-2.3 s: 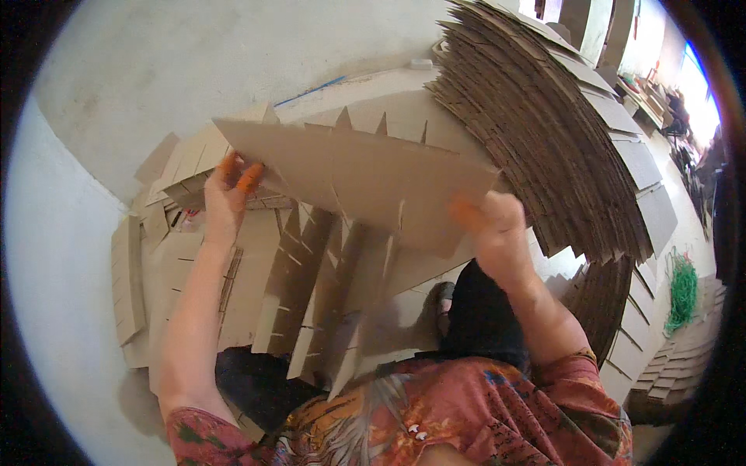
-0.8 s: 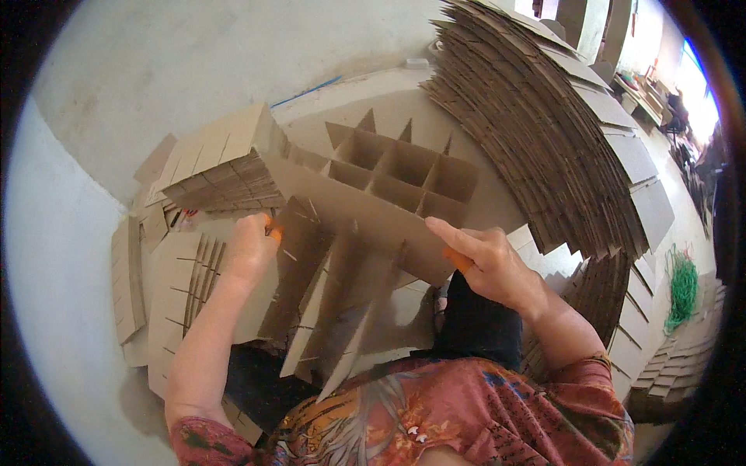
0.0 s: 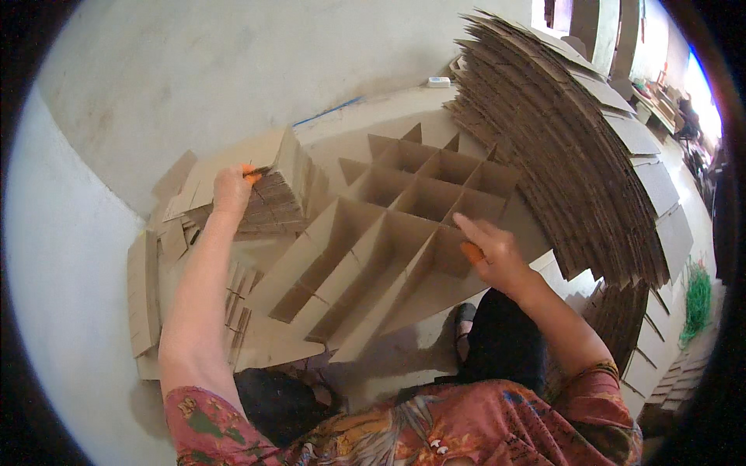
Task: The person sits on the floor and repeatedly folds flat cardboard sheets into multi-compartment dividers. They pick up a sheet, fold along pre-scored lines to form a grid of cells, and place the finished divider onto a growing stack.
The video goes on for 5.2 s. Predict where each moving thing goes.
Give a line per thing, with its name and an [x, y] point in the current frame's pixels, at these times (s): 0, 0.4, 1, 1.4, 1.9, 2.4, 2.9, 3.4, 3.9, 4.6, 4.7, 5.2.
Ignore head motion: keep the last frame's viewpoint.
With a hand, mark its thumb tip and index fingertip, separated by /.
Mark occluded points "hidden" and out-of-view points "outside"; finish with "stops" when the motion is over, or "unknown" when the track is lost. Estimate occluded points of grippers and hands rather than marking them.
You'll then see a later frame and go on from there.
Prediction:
cardboard grid divider: [390, 221] [388, 244] [388, 244] [388, 244] [390, 244] [393, 235] [399, 230] [377, 241] [377, 241] [377, 241] [377, 241] [386, 240]
short slotted cardboard strip: [233, 169] [353, 204] [358, 227] [365, 251] [365, 265] [368, 263] [377, 254] hidden hidden [361, 266] stops
short slotted cardboard strip: hidden hidden hidden hidden hidden [228, 171] [236, 165] [337, 242] [323, 255] [340, 290] stops
left hand: [257, 177]/[252, 169] [334, 256]/[345, 227] [265, 211]/[264, 203] [283, 244]/[280, 242] [333, 294]/[329, 285] [259, 220]/[245, 202] [248, 172]/[248, 166] [348, 298]/[355, 276] [248, 236]/[239, 214] [272, 260]/[274, 250] [265, 262]/[268, 252] [288, 313]/[283, 304]
right hand: [468, 245]/[457, 216] [435, 221]/[417, 211] [454, 275]/[447, 262] [446, 291]/[443, 274] [459, 298]/[434, 265] [449, 291]/[423, 265] [452, 274]/[440, 245] [428, 235]/[412, 226] [450, 306]/[444, 291] [424, 315]/[420, 307] [424, 314]/[421, 307] [427, 306]/[427, 282]

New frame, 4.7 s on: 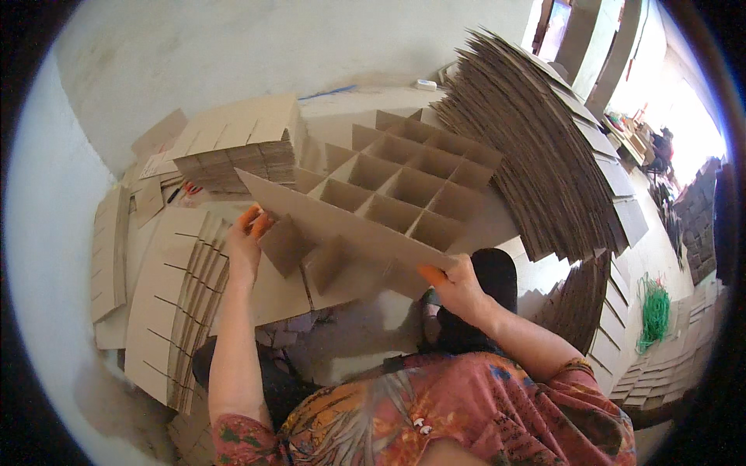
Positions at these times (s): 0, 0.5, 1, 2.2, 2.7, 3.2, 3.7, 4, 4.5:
cardboard grid divider: [382, 198] [391, 195] [395, 195] [411, 198] [449, 95] [588, 113] [589, 124] [580, 112] [580, 112]
short slotted cardboard strip: [344, 235] [358, 219] [361, 226] hidden hidden hidden hidden hidden hidden
short slotted cardboard strip: [235, 126] [235, 126] [235, 126] [235, 126] [235, 126] [235, 126] [235, 126] [235, 126] [261, 99]
left hand: [259, 215]/[261, 207] [285, 262]/[280, 253] [316, 257]/[311, 257] [358, 283]/[350, 256] [345, 279]/[338, 260] [340, 278]/[334, 262] [335, 283]/[330, 266] [315, 253]/[310, 237] [257, 143]/[259, 128]
right hand: [420, 265]/[415, 261] [427, 254]/[427, 233] [442, 261]/[431, 234] [437, 233]/[451, 215] [493, 242]/[489, 188] [579, 133]/[574, 108] [552, 158]/[556, 133] [455, 283]/[451, 260] [394, 319]/[385, 311]

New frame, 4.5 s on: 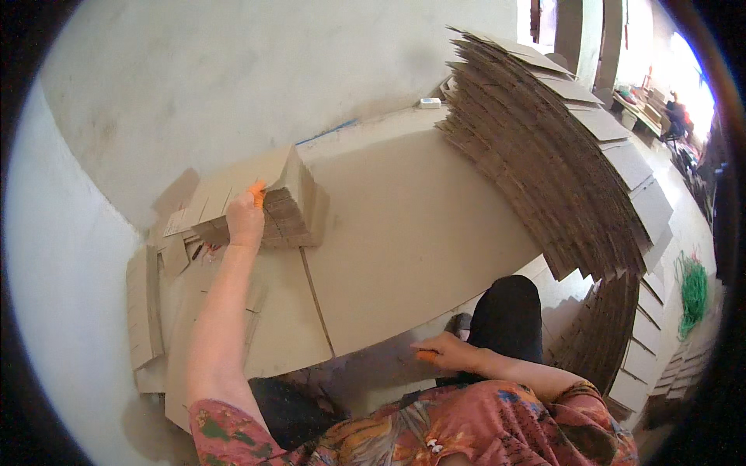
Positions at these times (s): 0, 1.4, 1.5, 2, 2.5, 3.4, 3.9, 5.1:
short slotted cardboard strip: [239, 186] [369, 322] [389, 318] [385, 323] [365, 247] [373, 272] [363, 283] [402, 259]
long slotted cardboard strip: [186, 338] [186, 338] [186, 338] [201, 340] [347, 399] [336, 403] [360, 414] [453, 395]
long slotted cardboard strip: hidden hidden hidden hidden [203, 339] [203, 341] [220, 321] [325, 360]
left hand: [265, 201]/[265, 187] [350, 366]/[347, 346] [282, 334]/[265, 320] [222, 314]/[221, 315] [350, 315]/[351, 298] [228, 319]/[218, 321] [227, 302]/[221, 299] [344, 293]/[344, 281]
right hand: [419, 356]/[410, 348] [437, 324]/[431, 316] [443, 320]/[437, 312] [440, 327]/[436, 314] [441, 295]/[436, 286] [422, 291]/[406, 257] [442, 299]/[426, 278] [463, 297]/[450, 276]

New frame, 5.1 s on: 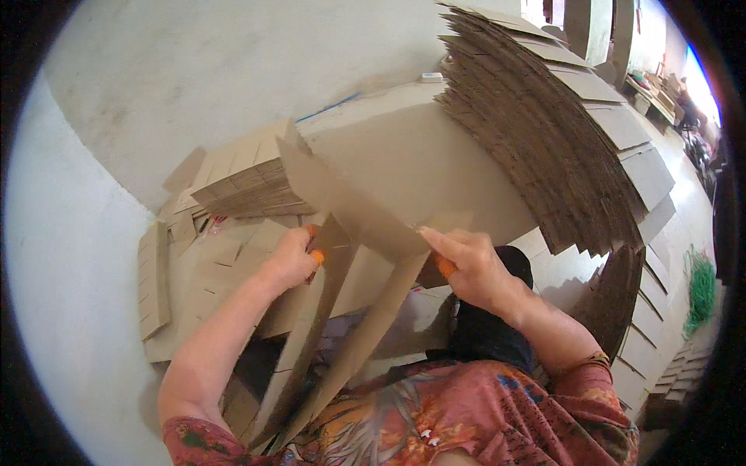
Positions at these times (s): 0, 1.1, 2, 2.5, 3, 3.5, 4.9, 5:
short slotted cardboard strip: [356, 207] [377, 249] [360, 246] [338, 219] [364, 217] [392, 196] [443, 170] [443, 170]
long slotted cardboard strip: [367, 332] [367, 334] [343, 346] [338, 350] [366, 328] [380, 290] [397, 270] [397, 270]
long slotted cardboard strip: [309, 320] [325, 332] [307, 338] [303, 329] [334, 298] [350, 269] [380, 250] [380, 250]
long slotted cardboard strip: [210, 285] [205, 283] [209, 310] [256, 328] [278, 295] [308, 248] [353, 222] [353, 222]
short slotted cardboard strip: [239, 157] [239, 157] [239, 157] [239, 157] [239, 157] [239, 157] [279, 123] [304, 135]
left hand: [326, 254]/[329, 243] [238, 262]/[238, 261] [223, 262]/[219, 266] [284, 223]/[280, 226] [306, 207]/[307, 210] [291, 183]/[288, 182] [240, 174]/[246, 156] [259, 200]/[266, 176]
right hand: [439, 258]/[422, 234] [442, 273]/[420, 247] [437, 274]/[412, 250] [430, 267]/[407, 239] [445, 255]/[424, 227] [452, 217]/[431, 197] [450, 285]/[445, 274] [449, 282]/[442, 272]

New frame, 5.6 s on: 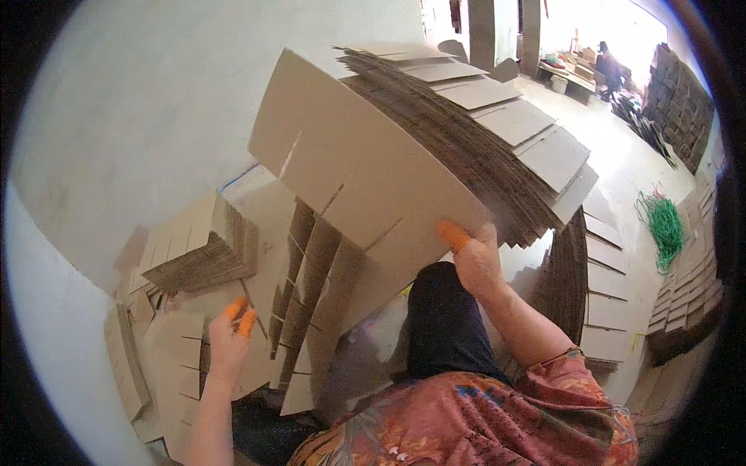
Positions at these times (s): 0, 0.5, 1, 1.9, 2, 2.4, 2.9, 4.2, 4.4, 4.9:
long slotted cardboard strip: [286, 274] [286, 274] [286, 274] [286, 274] [286, 274] [272, 281] [272, 288] [261, 300] stops
short slotted cardboard strip: [361, 163] [338, 174] [323, 188] [326, 229] [328, 226] [333, 233] [342, 259] hidden hidden [321, 219]
short slotted cardboard strip: [178, 233] [178, 233] [178, 233] [178, 233] [178, 233] [178, 233] [178, 233] [314, 194] [304, 229] [318, 259]
left hand: [255, 313]/[249, 303] [247, 332]/[248, 328] [224, 340]/[224, 333] [233, 313]/[227, 300] [267, 296]/[260, 281] [311, 278]/[300, 277] [317, 279]/[308, 279] [248, 253]/[232, 222] [225, 228]/[215, 212] [253, 257]/[249, 253]
right hand: [440, 228]/[435, 214] [418, 211]/[415, 198] [400, 212]/[395, 208] [383, 234]/[382, 232] [383, 233]/[384, 231] [392, 248]/[387, 245] [398, 266]/[398, 264] [383, 223]/[374, 218] [372, 243]/[366, 233] [375, 272]/[372, 261]

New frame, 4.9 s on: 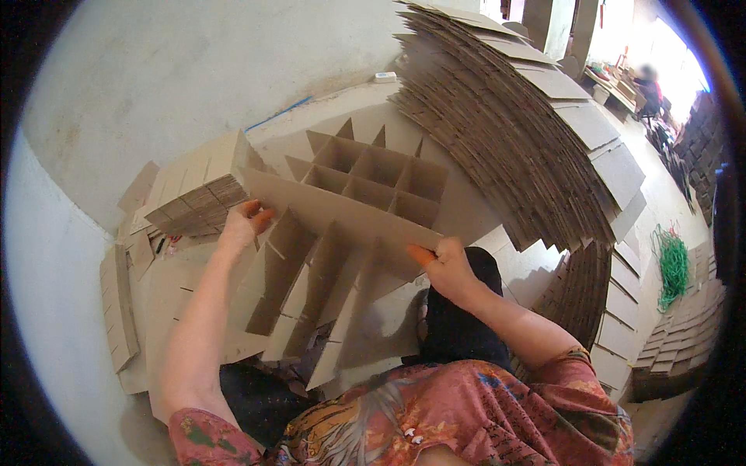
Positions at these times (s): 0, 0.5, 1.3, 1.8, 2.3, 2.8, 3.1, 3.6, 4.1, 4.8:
long slotted cardboard strip: [277, 262] [283, 262] [263, 260] [263, 260] [263, 260] [263, 260] [263, 260] [272, 251] [279, 252] [284, 225]
short slotted cardboard strip: [340, 221] [343, 226] [341, 213] hidden hidden hidden [359, 201] stops
short slotted cardboard strip: [192, 172] [192, 172] [180, 175] [315, 151] [305, 198] [299, 212] [306, 235] [276, 245] [284, 233] [300, 211]
left hand: [271, 210]/[267, 205] [276, 237]/[284, 205] [198, 186]/[198, 182] [291, 237]/[299, 210] [239, 185]/[239, 172] [228, 201]/[230, 195] [247, 226]/[247, 218] [296, 276]/[294, 264] [275, 245]/[268, 222] [220, 188]/[212, 171]
right hand: [408, 247]/[406, 235] [422, 251]/[402, 218] [409, 222]/[403, 192] [381, 211]/[365, 203] [419, 225]/[409, 208] [397, 228]/[388, 216] [400, 260]/[399, 248] [409, 264]/[385, 228] [417, 258]/[388, 229] [408, 249]/[385, 225]

